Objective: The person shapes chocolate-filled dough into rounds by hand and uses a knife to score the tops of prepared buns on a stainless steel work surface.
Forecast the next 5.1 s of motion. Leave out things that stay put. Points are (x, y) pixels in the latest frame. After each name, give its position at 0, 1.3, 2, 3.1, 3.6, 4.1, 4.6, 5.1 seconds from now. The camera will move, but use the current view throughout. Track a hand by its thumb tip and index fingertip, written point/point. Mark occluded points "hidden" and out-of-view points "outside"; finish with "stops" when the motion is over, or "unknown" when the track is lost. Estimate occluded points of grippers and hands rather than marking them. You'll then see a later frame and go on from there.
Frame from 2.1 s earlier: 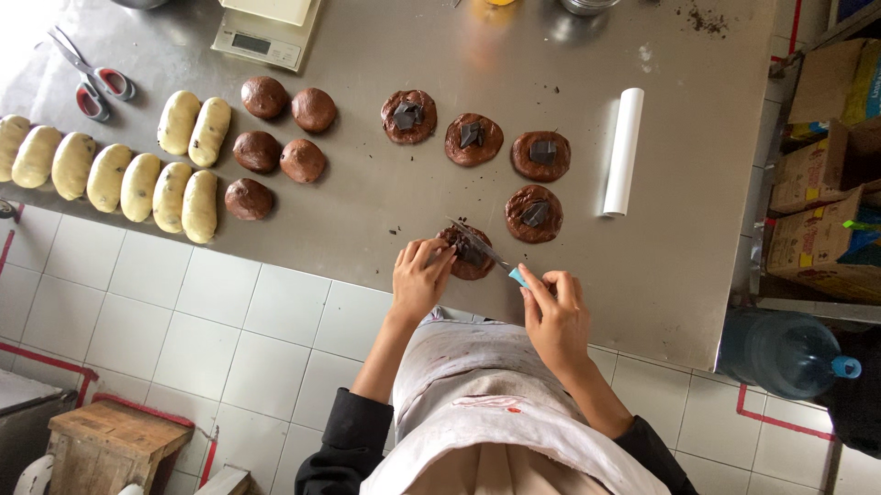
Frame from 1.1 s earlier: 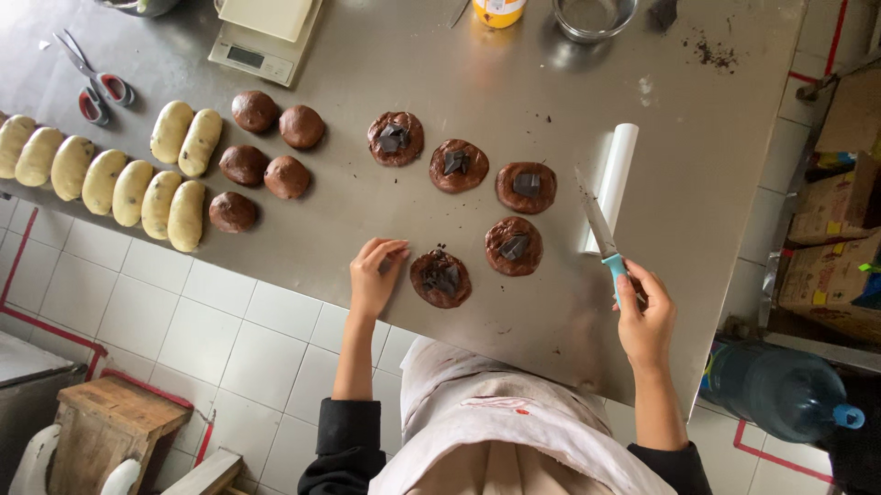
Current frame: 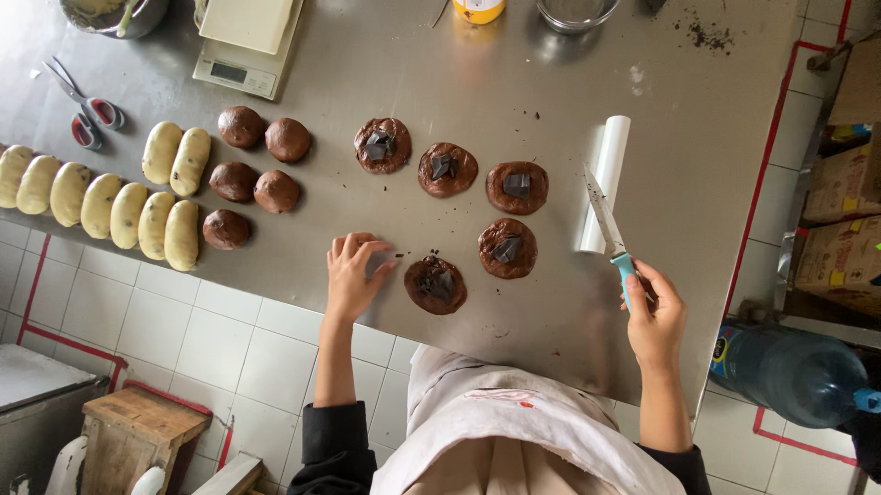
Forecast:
knife with light blue handle: (613, 237) (629, 237) (659, 243) (616, 243) stops
chocolate-filled brown dough piece: (435, 285) (435, 285) (435, 285) (418, 289) (418, 291) (420, 293) (416, 294) (423, 289)
left hand: (393, 263)/(387, 246) (436, 255)/(435, 245) (416, 275)/(409, 270) (425, 304)/(420, 287) (423, 314)/(425, 304) (427, 314)/(427, 303) (423, 296)/(420, 273) (429, 284)/(426, 277)
right hand: (630, 275)/(629, 262) (641, 275)/(643, 262) (657, 279)/(676, 267) (446, 305)/(445, 296) (424, 255)/(419, 243) (431, 286)/(437, 281) (438, 296)/(427, 285) (447, 324)/(445, 308)

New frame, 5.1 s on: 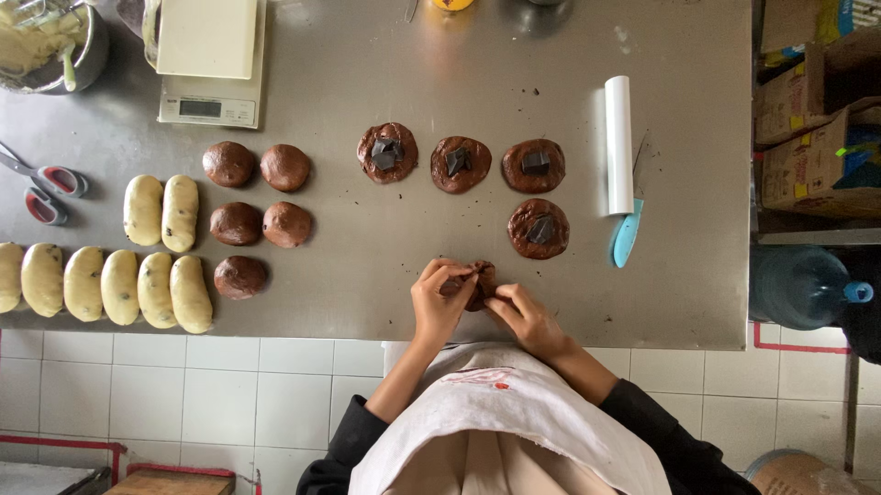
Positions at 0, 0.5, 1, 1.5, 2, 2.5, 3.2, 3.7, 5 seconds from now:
chocolate-filled brown dough piece: (472, 285) (484, 283) (480, 287) (480, 285) (466, 274) (483, 302) (486, 279) (488, 286) (476, 296)
left hand: (474, 279)/(470, 272) (467, 310)/(479, 292) (478, 290)/(472, 269) (442, 273)/(446, 261) (452, 229)/(481, 249) (498, 298)/(498, 294) (474, 255)/(440, 197) (460, 251)/(489, 240) (409, 234)/(460, 198)
right hand: (496, 315)/(493, 299) (497, 294)/(482, 263) (483, 295)/(479, 263) (489, 288)/(485, 274) (468, 310)/(464, 271) (483, 294)/(480, 285) (471, 292)/(491, 244) (495, 328)/(505, 242) (452, 310)/(458, 284)

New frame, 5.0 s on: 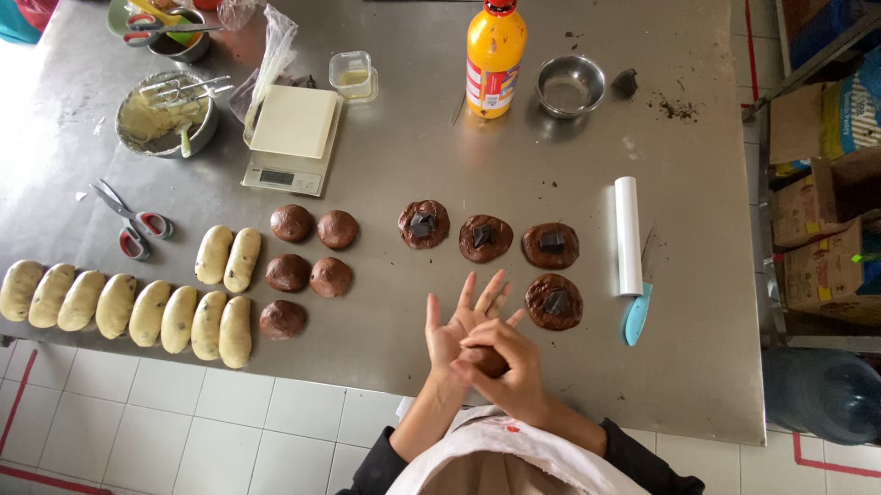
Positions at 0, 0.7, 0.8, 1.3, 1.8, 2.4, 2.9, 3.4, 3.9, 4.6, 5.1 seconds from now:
knife with light blue handle: (647, 282) (647, 282) (647, 282) (647, 282) (647, 282) (647, 282) (647, 282) (647, 282) (647, 282) (651, 279) (666, 311)
chocolate-filled brown dough piece: (486, 359) (496, 339) (496, 331) (494, 334) (474, 325) (421, 334) (321, 327) stops
chocolate-filled brown dough piece: (553, 302) (553, 302) (553, 302) (553, 302) (553, 302) (553, 302) (553, 302) (536, 305) (550, 309) (553, 298) (553, 298)
dark chocolate chunk: (625, 84) (625, 84) (625, 84) (625, 84) (625, 84) (625, 84) (625, 84) (625, 84) (625, 84) (625, 84) (604, 99)
left hand: (430, 293)/(476, 266) (437, 303)/(478, 268) (434, 300)/(472, 259) (466, 295)/(490, 274) (446, 278)/(483, 251) (318, 341)/(342, 311) (304, 353)/(294, 337) (457, 307)/(451, 283) (523, 291)/(523, 281) (576, 203)/(579, 191) (598, 99)/(616, 86)
right hand: (462, 358)/(470, 338) (503, 313)/(482, 317) (522, 312)/(484, 308) (523, 322)/(486, 267) (533, 316)/(479, 289) (417, 309)/(403, 316) (305, 333)/(303, 317) (542, 299)/(545, 282) (582, 306)/(586, 299) (633, 310)/(656, 283) (672, 327)/(681, 311)

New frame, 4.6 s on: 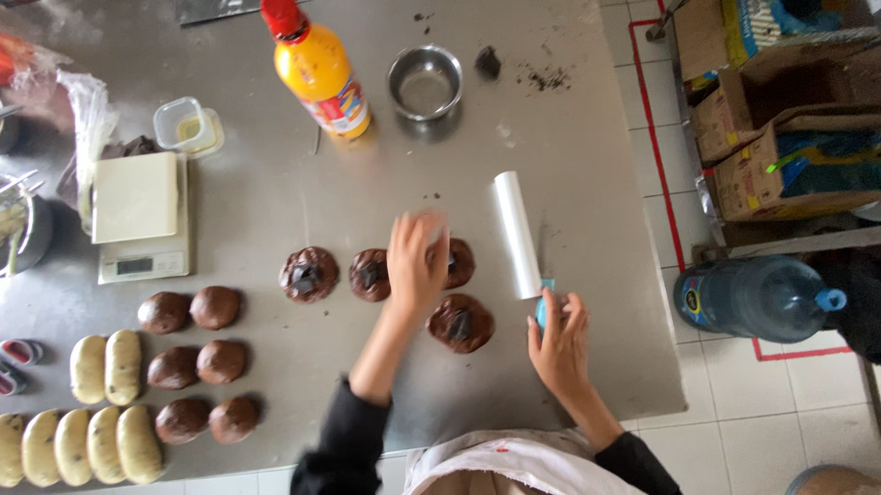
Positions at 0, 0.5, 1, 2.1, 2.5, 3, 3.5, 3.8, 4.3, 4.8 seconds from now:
knife with light blue handle: (548, 279) (577, 297) (544, 328) (439, 381) (436, 374) (436, 371) (450, 353) (457, 345) (535, 356) (569, 288)
dark chocolate chunk: (487, 63) (477, 80) (440, 269) (415, 361) (415, 361) (415, 361) (407, 362) (401, 316) (453, 207) (478, 199)
left hand: (442, 234)/(440, 222) (470, 82)/(484, 64) (436, 278)/(430, 275) (415, 314)/(413, 270) (432, 304)/(433, 262) (435, 303)/(441, 260) (413, 382)/(388, 338) (405, 329)/(374, 295) (461, 224)/(448, 189) (454, 237)/(445, 216)
right hand: (533, 318)/(547, 290) (578, 320)/(586, 297) (549, 355)/(546, 336) (454, 397)/(459, 388) (453, 393)/(461, 385) (451, 388)/(465, 388) (470, 372)/(478, 370) (472, 354)/(467, 316) (529, 333)/(532, 293) (557, 305)/(570, 287)

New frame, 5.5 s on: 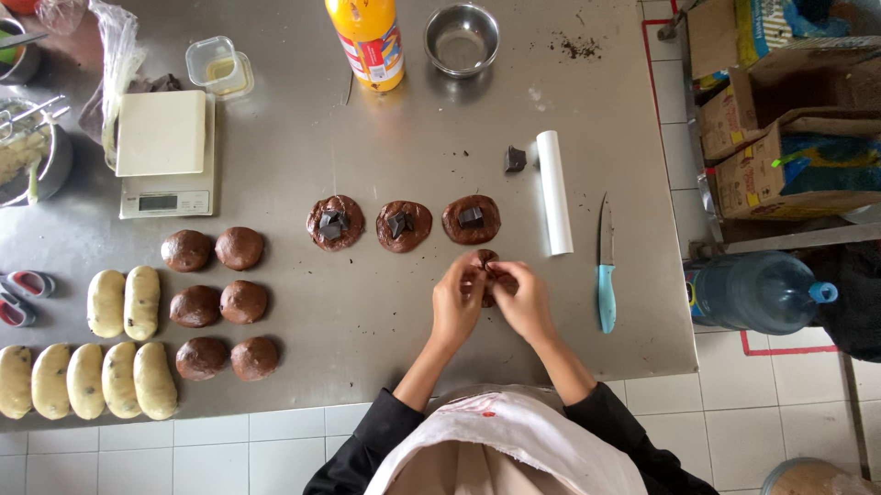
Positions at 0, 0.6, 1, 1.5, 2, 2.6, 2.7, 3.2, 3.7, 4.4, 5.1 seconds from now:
chocolate-filled brown dough piece: (482, 276) (485, 298) (477, 291) (475, 320) (477, 313) (481, 299) (479, 295) (472, 309) (461, 300) (442, 281) (457, 276)
left hand: (480, 276)/(475, 254) (462, 273)/(481, 265) (449, 266)/(468, 264) (499, 344)/(489, 323) (432, 279)/(470, 255) (412, 270)/(457, 242) (410, 282)/(436, 232) (400, 267)/(444, 235) (413, 261)/(461, 241) (386, 275)/(428, 232) (369, 258)/(400, 210)
right hand: (493, 283)/(493, 265) (477, 309)/(481, 285) (492, 319)/(493, 293) (487, 323)/(475, 299) (474, 312)/(466, 280) (472, 296)/(474, 273) (484, 285)/(482, 266) (484, 292)/(464, 275) (520, 304)/(488, 239) (473, 321)/(471, 255) (510, 297)/(457, 251)

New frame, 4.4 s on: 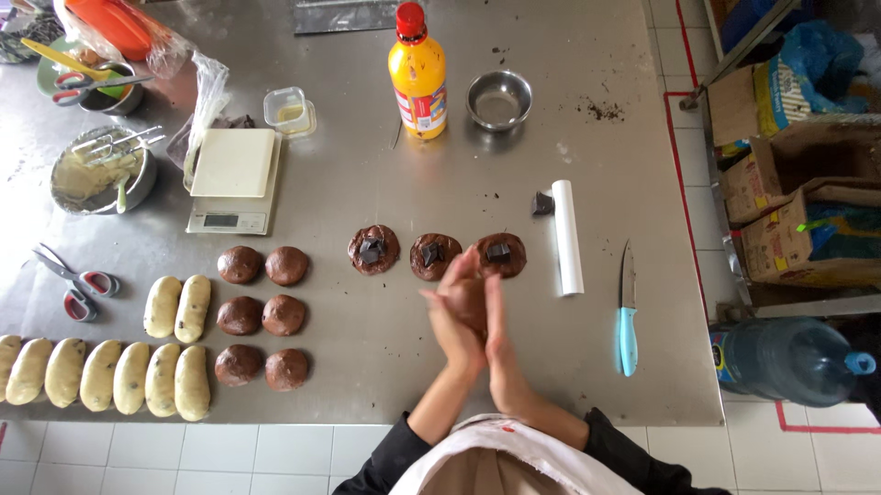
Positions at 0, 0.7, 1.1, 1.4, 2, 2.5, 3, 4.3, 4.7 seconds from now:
chocolate-filled brown dough piece: (471, 302) (485, 298) (459, 319) (476, 317) (480, 311) (468, 314) (483, 328) (351, 367) (351, 367)
left hand: (421, 290)/(461, 257) (407, 273)/(437, 234) (421, 262)/(458, 232) (445, 264)/(491, 237) (441, 266)/(481, 234) (441, 275)/(474, 241) (411, 304)/(457, 266) (400, 327)/(396, 313) (498, 253)/(483, 241)
right hand: (498, 335)/(499, 277) (534, 314)/(486, 271) (474, 304)/(446, 289) (479, 319)/(462, 278) (520, 298)/(482, 264) (499, 321)/(466, 291) (498, 303)/(472, 304) (482, 276)/(486, 255) (532, 248)/(535, 242)

